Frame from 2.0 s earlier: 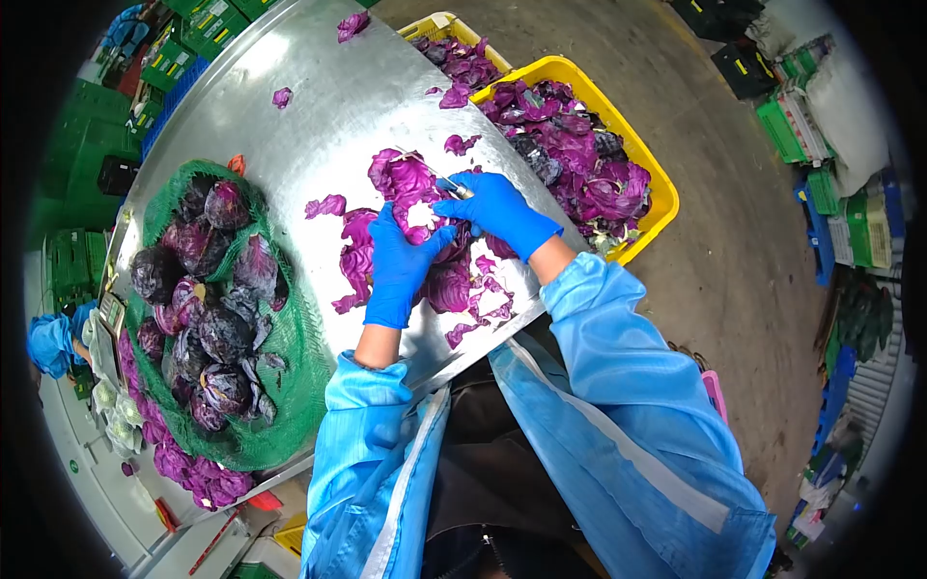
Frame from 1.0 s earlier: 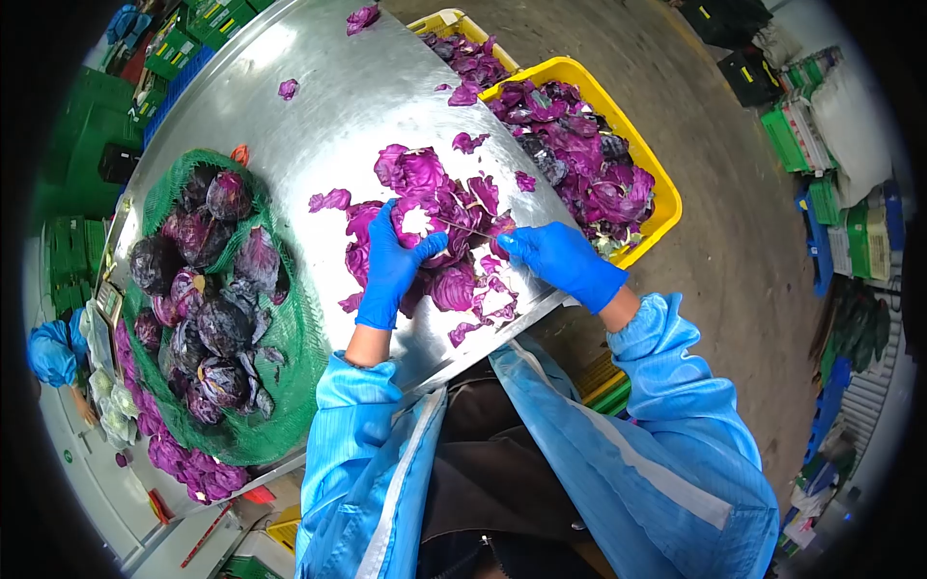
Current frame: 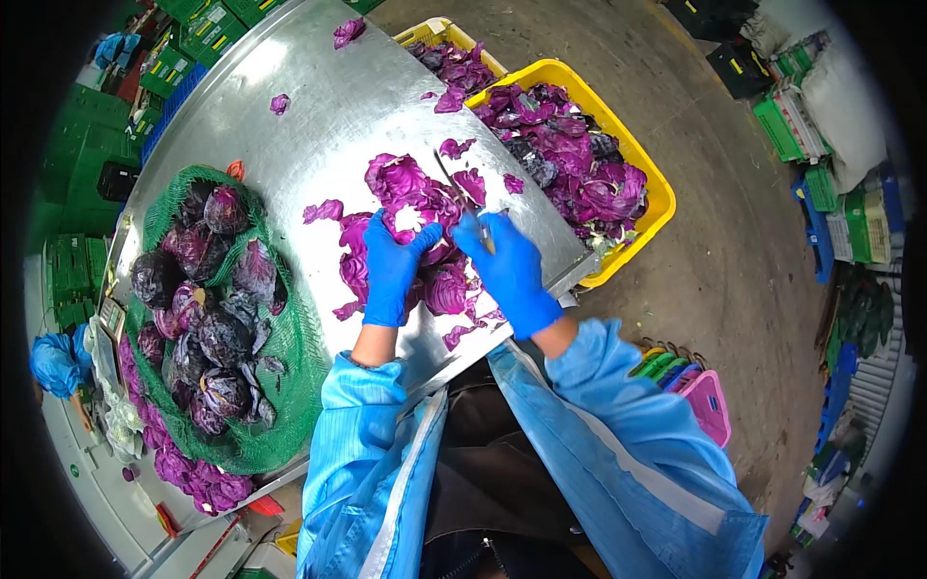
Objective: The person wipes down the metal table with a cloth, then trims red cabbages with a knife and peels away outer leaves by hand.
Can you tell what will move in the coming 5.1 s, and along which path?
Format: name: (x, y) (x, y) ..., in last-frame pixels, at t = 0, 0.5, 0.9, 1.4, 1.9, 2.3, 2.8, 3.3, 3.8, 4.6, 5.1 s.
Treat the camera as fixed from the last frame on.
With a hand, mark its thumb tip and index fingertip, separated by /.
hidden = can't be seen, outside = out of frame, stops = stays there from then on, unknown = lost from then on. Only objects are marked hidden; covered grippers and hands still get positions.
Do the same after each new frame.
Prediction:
curved knife: (461, 193) (436, 191) (453, 173) (443, 175) (447, 166) (426, 245) (422, 217) (425, 232) (406, 296) (385, 298) (395, 241)
bright purple cabbage: (417, 229) (419, 235) (420, 239) (427, 238) (398, 296) (400, 297) (404, 291) (367, 292) (373, 332) (379, 310) (377, 329)
left hand: (436, 229)/(384, 209) (439, 244)/(389, 215) (443, 256)/(386, 210) (456, 249)/(411, 202) (415, 324)/(363, 268) (417, 306)/(375, 263) (362, 286)/(387, 271) (342, 289)/(358, 264) (413, 353)/(331, 321) (412, 314)/(342, 279) (412, 355)/(338, 311)
right hand: (455, 234)/(473, 228) (435, 221)/(440, 196) (454, 220)/(450, 211) (456, 218)/(457, 195) (460, 206)/(465, 182) (433, 291)/(436, 255) (434, 253)/(436, 223) (404, 315)/(402, 254) (391, 333)/(411, 325) (405, 317)/(401, 269) (393, 260)/(413, 250)

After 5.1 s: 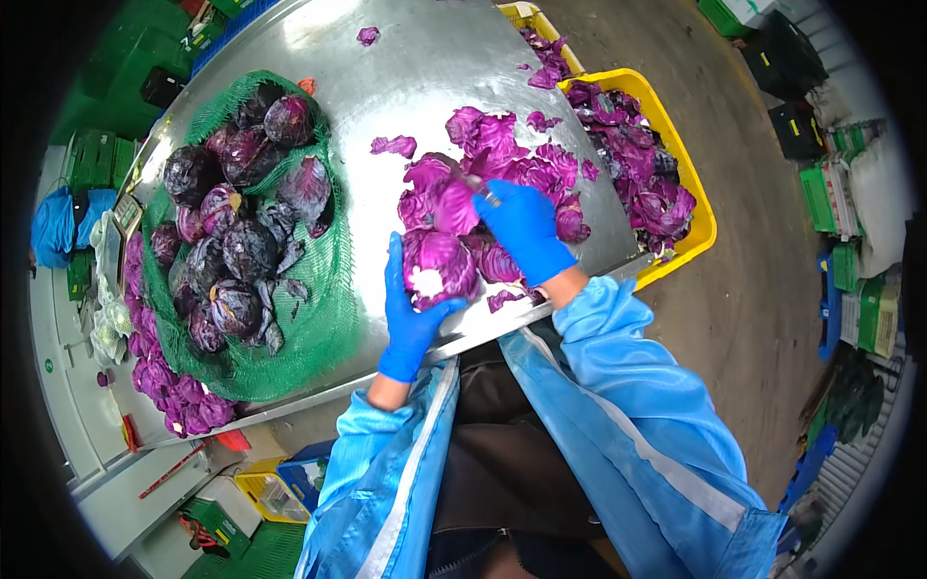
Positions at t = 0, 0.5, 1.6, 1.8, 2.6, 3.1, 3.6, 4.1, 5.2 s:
curved knife: (475, 188) (433, 244) (454, 232) (444, 231) (434, 218) (438, 213) (543, 167) (465, 178) (486, 210)
bright purple cabbage: (436, 269) (438, 249) (439, 251) (446, 254) (433, 241) (436, 241) (397, 241) (424, 254) (417, 248)
left hand: (467, 304)/(397, 242) (473, 273)/(407, 217) (444, 255)/(407, 224) (459, 257)/(415, 218) (393, 232)/(421, 222) (399, 228)/(425, 223) (367, 250)/(399, 218) (374, 244)/(422, 218) (375, 240)/(411, 220)
right hand: (470, 204)/(488, 202) (459, 271)/(454, 233) (472, 280)/(464, 227) (469, 274)/(479, 248) (478, 271)/(455, 218) (472, 263)/(461, 218) (533, 212)/(534, 179) (468, 235)/(458, 212) (475, 248)/(470, 213)

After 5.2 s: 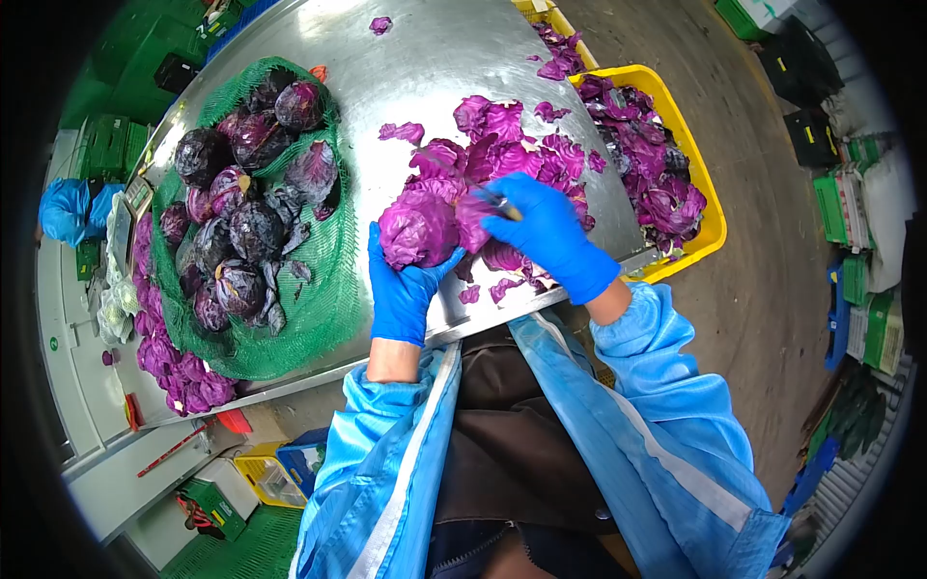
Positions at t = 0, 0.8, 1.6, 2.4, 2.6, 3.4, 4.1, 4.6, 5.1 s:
curved knife: (485, 194) (471, 199) (443, 210) (447, 197) (459, 193) (510, 146) (473, 158) (442, 195) (444, 204)
bright purple cabbage: (419, 232) (419, 215) (436, 243) (424, 234) (428, 234) (421, 232) (411, 230) (402, 228) (398, 235)
left hand: (376, 222)/(413, 203) (359, 222)/(402, 193) (392, 226)/(423, 213) (377, 226)/(403, 211) (381, 227)/(406, 211) (369, 229)/(397, 208) (366, 231)/(385, 210) (370, 237)/(381, 217) (387, 250)/(352, 223)
right hand: (474, 231)/(470, 196) (447, 243)/(463, 176) (469, 262)/(469, 228) (446, 256)/(459, 194) (451, 245)/(459, 179) (482, 206)/(487, 166) (444, 216)/(452, 188) (431, 245)/(445, 210) (438, 245)/(447, 219)

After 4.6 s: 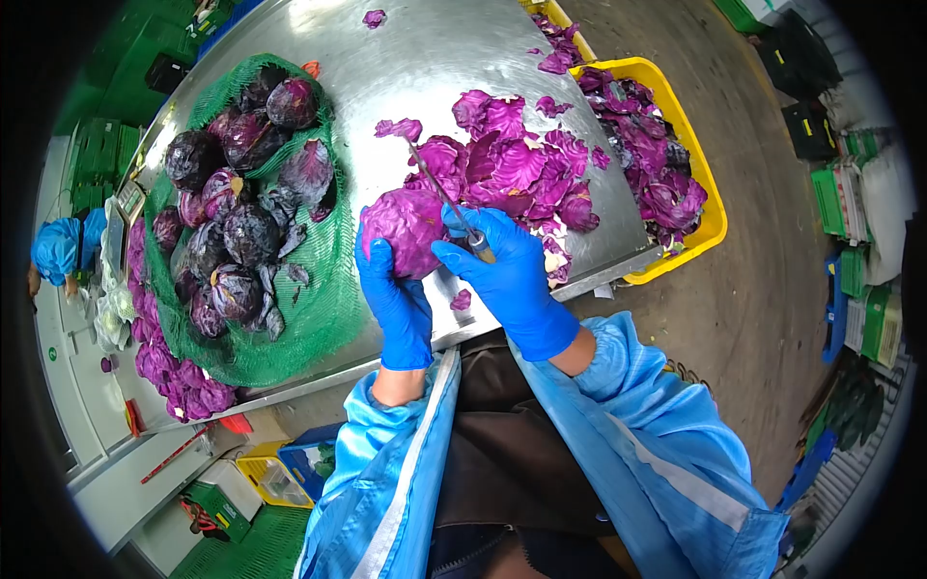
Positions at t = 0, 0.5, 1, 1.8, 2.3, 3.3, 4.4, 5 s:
curved knife: (446, 198) (448, 208) (448, 208) (446, 160) (526, 158) (417, 232) (392, 253) (418, 286)
bright purple cabbage: (404, 233) (401, 241) (417, 236) (435, 240) (435, 245) (380, 278) (139, 363) hidden
pile of purple cabbage leaves: (503, 171) (503, 171) (503, 171) (503, 171) (503, 171) (503, 171) (503, 171) (505, 193)
left hand: (370, 243)/(381, 220) (390, 259)/(351, 229) (369, 240)/(394, 217) (391, 239)/(407, 223) (390, 243)/(411, 228) (334, 291)/(356, 254) (128, 351)/(128, 338) (406, 203)/(402, 140)
right hand: (436, 252)/(449, 214) (443, 252)/(451, 224) (457, 252)/(464, 219) (463, 211)/(472, 185) (507, 169)/(517, 157) (391, 258)/(394, 204) (381, 292)/(388, 282) (409, 292)/(419, 289)

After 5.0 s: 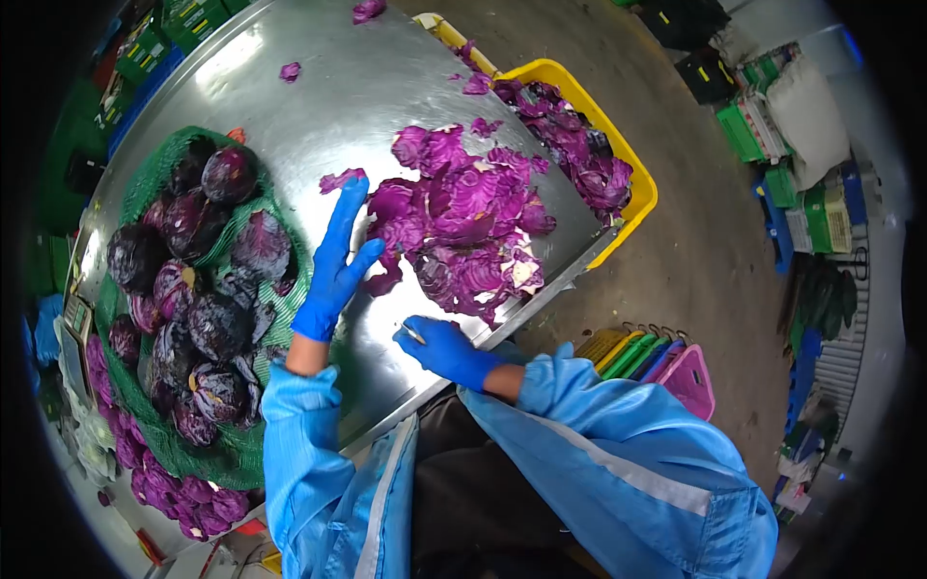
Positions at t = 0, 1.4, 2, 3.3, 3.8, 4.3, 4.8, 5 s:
curved knife: (408, 331) (497, 268) (419, 291) (483, 246) (489, 246) (565, 164) (438, 220) (484, 155)
dark red cabbage: (219, 391) (219, 391) (214, 405) (447, 228) (444, 242) (441, 264) stops
pile of purple cabbage leaves: (461, 220) (574, 144) (574, 144) hidden hidden hidden hidden hidden
left hand: (390, 252)/(369, 189) (258, 352)/(211, 352) (224, 379)/(198, 383) (473, 248)/(416, 198) (467, 259)/(406, 221) (450, 277)/(406, 235) (461, 282)/(413, 239) (462, 285)/(421, 233)
right hand: (402, 340)/(408, 334) (494, 269)/(490, 261) (442, 319)/(434, 308) (484, 260)/(492, 253) (484, 256)/(480, 212) (553, 198)/(569, 161) (455, 228)/(444, 210) (480, 194)/(478, 177)

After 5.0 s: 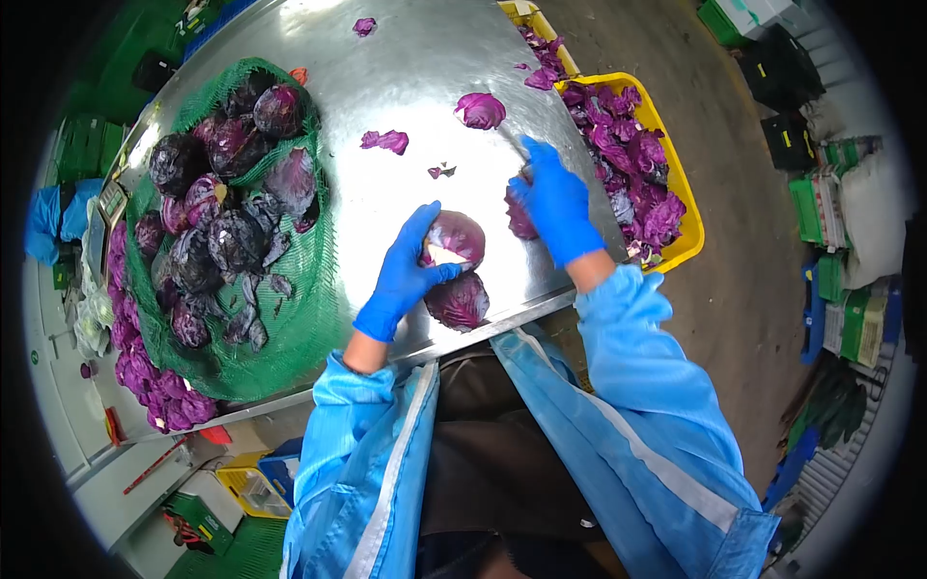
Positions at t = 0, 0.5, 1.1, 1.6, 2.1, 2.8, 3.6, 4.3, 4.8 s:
curved knife: (519, 149) (475, 200) (473, 181) (540, 168) (512, 187) (519, 170) (534, 210) (499, 204) (561, 172)
dark red cabbage: (452, 243) (476, 209) (487, 208) (477, 237) (479, 237) (467, 236) (499, 230) (509, 217) (471, 225)
large purple cabbage leaf: (521, 208) (557, 197) (557, 197) (577, 189) (600, 201) hidden hidden hidden hidden
left hand: (459, 269)/(435, 209) (497, 230)/(444, 171) (500, 229)/(457, 170) (486, 272)/(452, 196) (474, 277)/(460, 195) (479, 257)/(436, 200) (486, 257)/(450, 194) (524, 250)/(479, 192) (499, 258)/(436, 206)
right hand: (503, 186)/(508, 169) (488, 231)/(503, 182) (493, 185)/(496, 179) (510, 180)/(522, 168) (496, 203)/(506, 185) (516, 205)/(525, 202) (518, 226)/(521, 210) (520, 228)/(536, 198) (543, 199)/(578, 174)

